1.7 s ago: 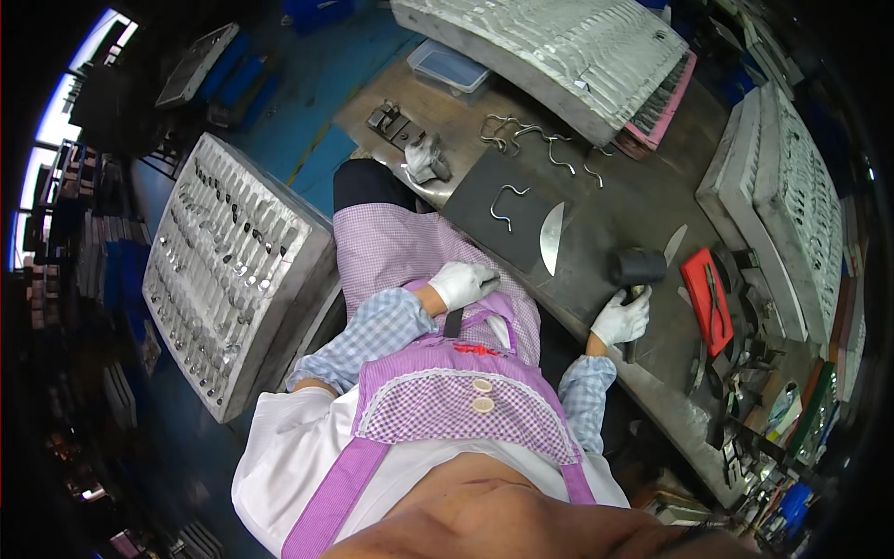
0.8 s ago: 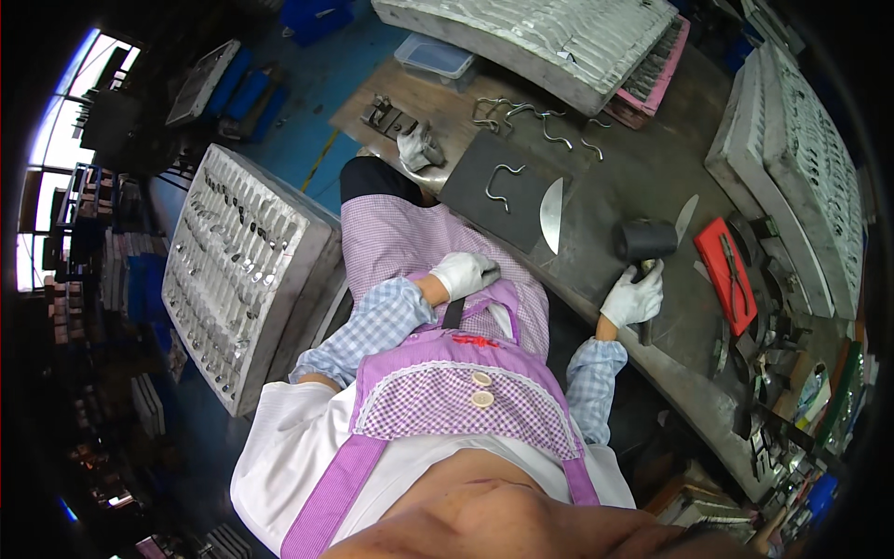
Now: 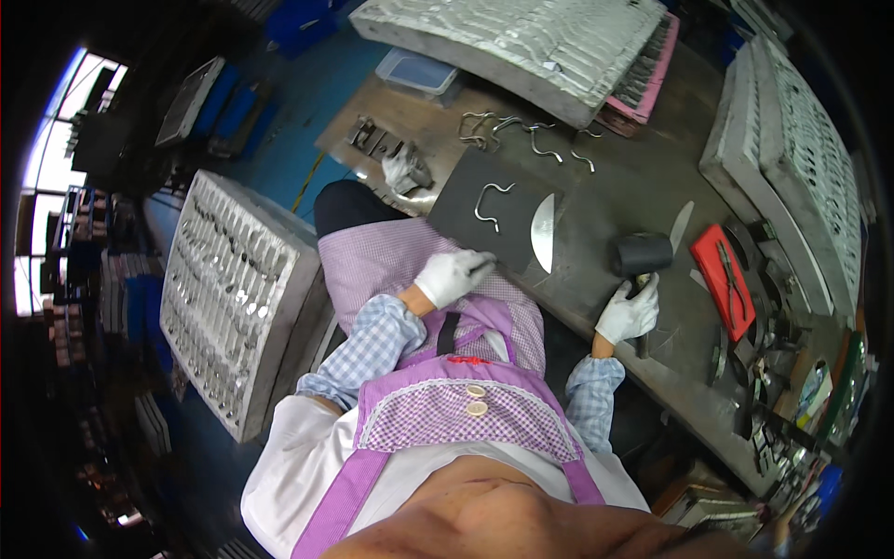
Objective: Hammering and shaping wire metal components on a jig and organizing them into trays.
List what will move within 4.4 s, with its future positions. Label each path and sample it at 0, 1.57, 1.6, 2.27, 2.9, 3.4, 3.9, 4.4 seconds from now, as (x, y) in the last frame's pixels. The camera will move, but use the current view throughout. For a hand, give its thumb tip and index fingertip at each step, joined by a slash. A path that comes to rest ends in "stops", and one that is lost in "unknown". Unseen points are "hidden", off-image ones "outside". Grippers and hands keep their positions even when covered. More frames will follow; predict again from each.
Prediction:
black rubber mallet with wooden handle: (643, 263) (535, 200) (555, 219) (601, 166) (597, 170) (597, 170) (601, 205) (585, 89)
shiny half-moon metal gauge: (543, 232) (543, 232) (543, 232) (543, 232) (502, 212) (535, 193) stops
bent metal handle piece: (482, 266) (477, 188) (471, 187) (504, 217) (483, 234) (470, 179) (511, 169) (512, 171)
left hand: (489, 271)/(490, 261) (478, 183)/(472, 183) (475, 185)/(468, 184) (492, 191)/(512, 217) (486, 203)/(495, 208) (482, 178)/(471, 180) (517, 178)/(503, 172) (506, 179)/(503, 170)
right hand: (629, 283)/(658, 275) (535, 250)/(537, 243) (563, 255)/(565, 248) (601, 209)/(612, 193) (498, 214)/(519, 185) (587, 205)/(587, 173) (579, 235)/(582, 243) (578, 138)/(571, 153)

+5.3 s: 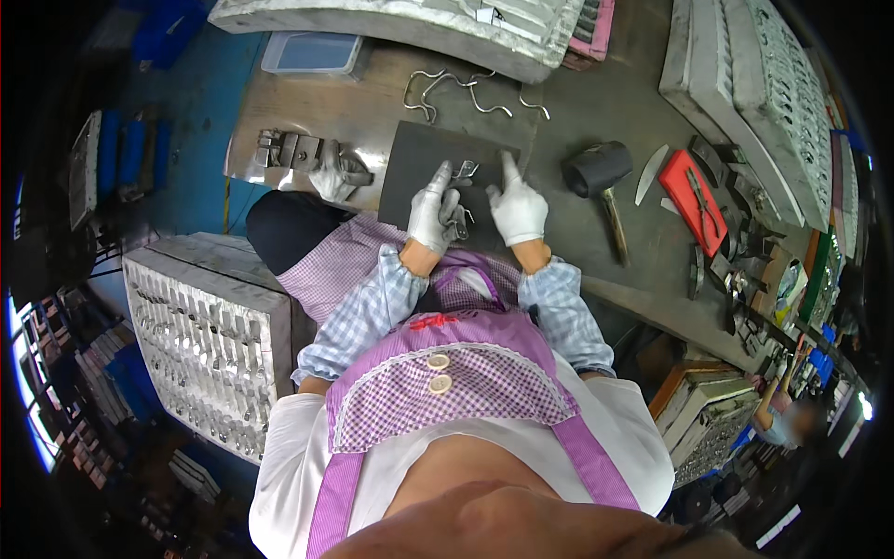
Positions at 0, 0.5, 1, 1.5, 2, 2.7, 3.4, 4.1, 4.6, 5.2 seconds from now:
black rubber mallet with wooden handle: (601, 179) (601, 179) (601, 179) (599, 183) (602, 185) (597, 176) (473, 132) (609, 198) stops
shiny half-moon metal gauge: (474, 201) (463, 216) (496, 199) (499, 197) (499, 197) (499, 197) (494, 204) (489, 213) (480, 204) (518, 183)
bent metal handle piece: (460, 182) (446, 217) (433, 174) (423, 183) (423, 183) (423, 183) (423, 183) (423, 183) (423, 183) (420, 194)
bent metal handle piece: (426, 92) (426, 92) (426, 92) (448, 94) (445, 113) (392, 137) (411, 156) (464, 225) (446, 227) (406, 204)
left hand: (445, 165)/(466, 185) (431, 181)/(440, 189) (438, 170)/(418, 161) (448, 98)/(449, 90) (431, 128)/(423, 120) (392, 128)/(394, 132) (409, 164)/(396, 171) (451, 190)/(465, 193) (438, 193)/(440, 189) (410, 216)/(408, 190)
right hand: (487, 189)/(513, 156) (447, 207)/(456, 161) (516, 200)/(531, 175) (588, 204)/(620, 196) (593, 204)/(620, 196) (583, 199)/(609, 195) (470, 201)/(481, 183) (475, 212)/(499, 171) (472, 214)/(489, 175) (500, 203)/(495, 194)

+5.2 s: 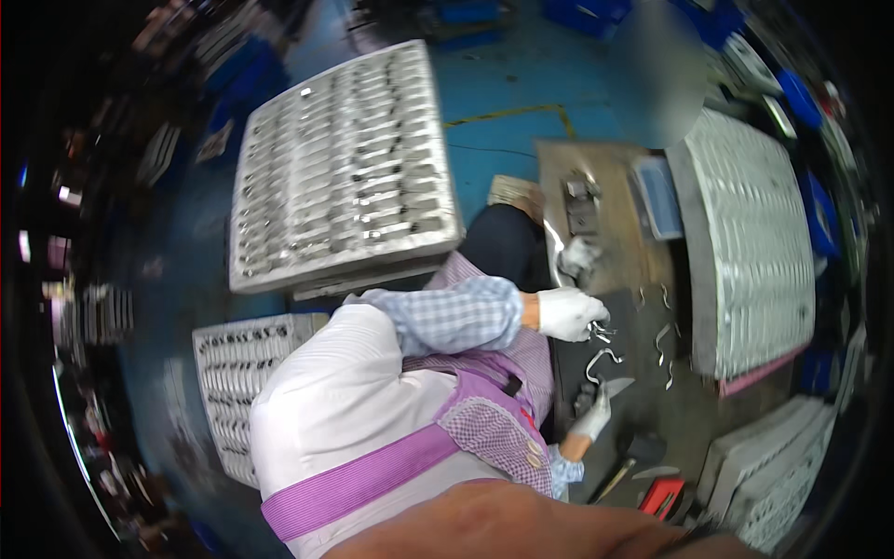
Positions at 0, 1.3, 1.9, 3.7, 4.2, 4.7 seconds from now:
bent metal handle piece: (599, 328) (309, 171) hidden hidden hidden hidden
left hand: (582, 331)/(598, 321) (307, 173)/(303, 166) (323, 137)/(319, 127) (320, 104)/(324, 102) (320, 97)/(317, 103) (402, 51)/(412, 46)
right hand: (598, 384)/(598, 376) (486, 250)/(484, 238) (620, 315)/(624, 304) (631, 342)/(635, 337) (617, 339)/(627, 330) (632, 300)/(638, 299)

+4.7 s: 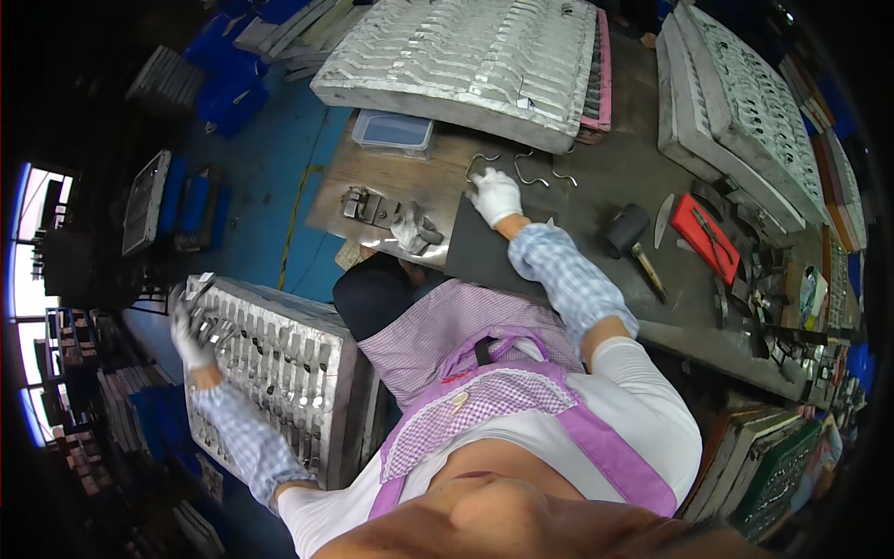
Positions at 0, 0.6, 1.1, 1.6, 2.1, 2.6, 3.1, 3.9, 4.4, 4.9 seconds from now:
bent metal handle piece: hidden hidden hidden hidden hidden hidden (484, 188) (552, 245) (563, 247) (554, 256)
bent metal handle piece: hidden hidden hidden hidden hidden hidden hidden (536, 228) (530, 231) (513, 163)
left hand: (184, 296)/(187, 283) (499, 194)/(505, 172) (358, 277)/(354, 254) (207, 380)/(203, 381) (192, 370)/(190, 367) (190, 353)/(188, 347) (184, 356)/(183, 357) (481, 248)/(494, 243) (525, 239)/(519, 225) (522, 160)/(515, 156)
right hand: (483, 188)/(486, 181) (539, 184)/(539, 172) (474, 181)/(472, 169) (460, 181)/(455, 163) (458, 196)/(449, 178) (459, 192)/(460, 183) (485, 199)/(493, 194) (561, 234)/(548, 234) (569, 243)/(554, 243) (567, 254)/(550, 258)

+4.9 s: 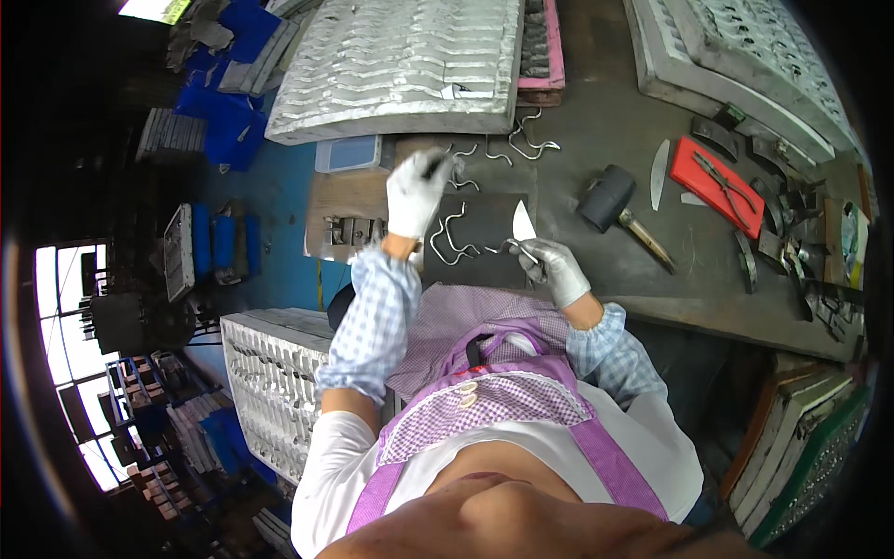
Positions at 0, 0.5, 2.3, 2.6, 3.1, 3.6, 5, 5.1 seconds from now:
black rubber mallet with wooden handle: (613, 205) (613, 205) (541, 168) (600, 215) (609, 198) (609, 198) (561, 175) (528, 158)
shiny half-moon metal gauge: (522, 226) (522, 226) (522, 226) (522, 226) (511, 250) (510, 242) (529, 239) (529, 239)
bent metal handle piece: (517, 249) (528, 255) (482, 232) (486, 229) (498, 263) (494, 255) (487, 244) (487, 244)
bent metal handle piece: (441, 165) (451, 86) hidden hidden hidden hidden hidden hidden
left hand: (451, 159)/(443, 156) (452, 86)/(449, 77) (473, 238)/(471, 235) (485, 229)/(475, 241) (476, 240)/(490, 250) (485, 234)/(489, 244) (453, 229)/(446, 232) (462, 238)/(458, 242)
right hand: (530, 245)/(515, 251) (536, 251)/(522, 253) (542, 191)/(543, 207) (622, 238)/(629, 230) (495, 250)/(507, 214) (502, 253)/(510, 219) (563, 201)/(559, 204) (529, 192)/(516, 200)

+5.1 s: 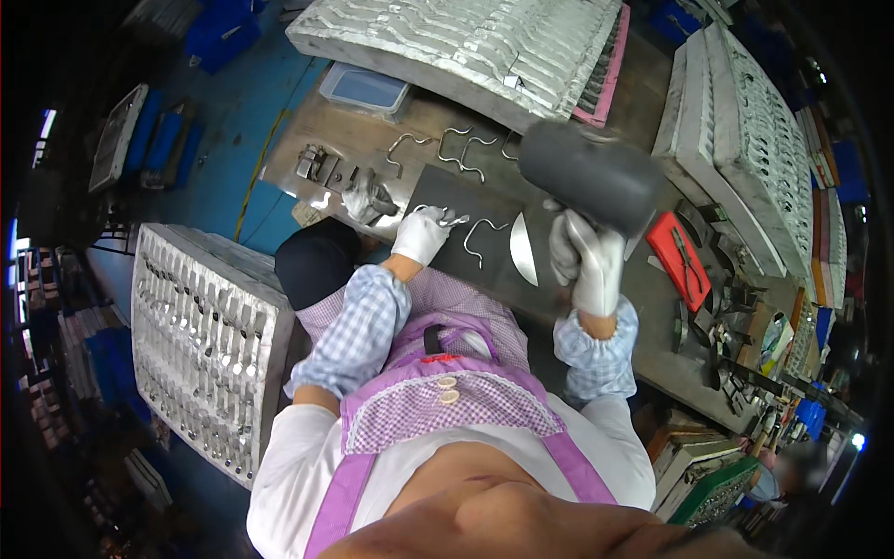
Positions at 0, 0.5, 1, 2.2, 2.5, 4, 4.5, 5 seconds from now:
black rubber mallet with wooden handle: (591, 189) (604, 232) (604, 232) (602, 241) (599, 227) (598, 239) (598, 239) hidden
shiny half-moon metal gauge: (522, 249) (522, 249) (493, 248) (522, 248) (522, 248) (481, 257) (522, 237) hidden
bent metal handle piece: (467, 240) (467, 240) (467, 240) (467, 240) (467, 240) (467, 240) (478, 234) (182, 335)
bent metal handle piece: (453, 221) (475, 248) (468, 271) (445, 232) (445, 232) (445, 232) (470, 235) (180, 338)
bent metal handle piece: (413, 213) (413, 213) (413, 213) (408, 213) (435, 189) (463, 271) (454, 228) (170, 349)
left hand: (451, 221)/(444, 222) (473, 213)/(479, 239) (465, 237)/(472, 237) (406, 217)/(401, 214) (421, 203)/(419, 197) (457, 240)/(461, 239) (454, 228)/(449, 221) (185, 341)/(175, 338)
right hand: (575, 216)/(556, 216) (564, 252)/(574, 237) (484, 250)/(500, 217) (596, 261)/(621, 255) (592, 245)/(603, 240) (477, 259)/(488, 225) (487, 261)/(492, 246) (483, 222)/(478, 212)

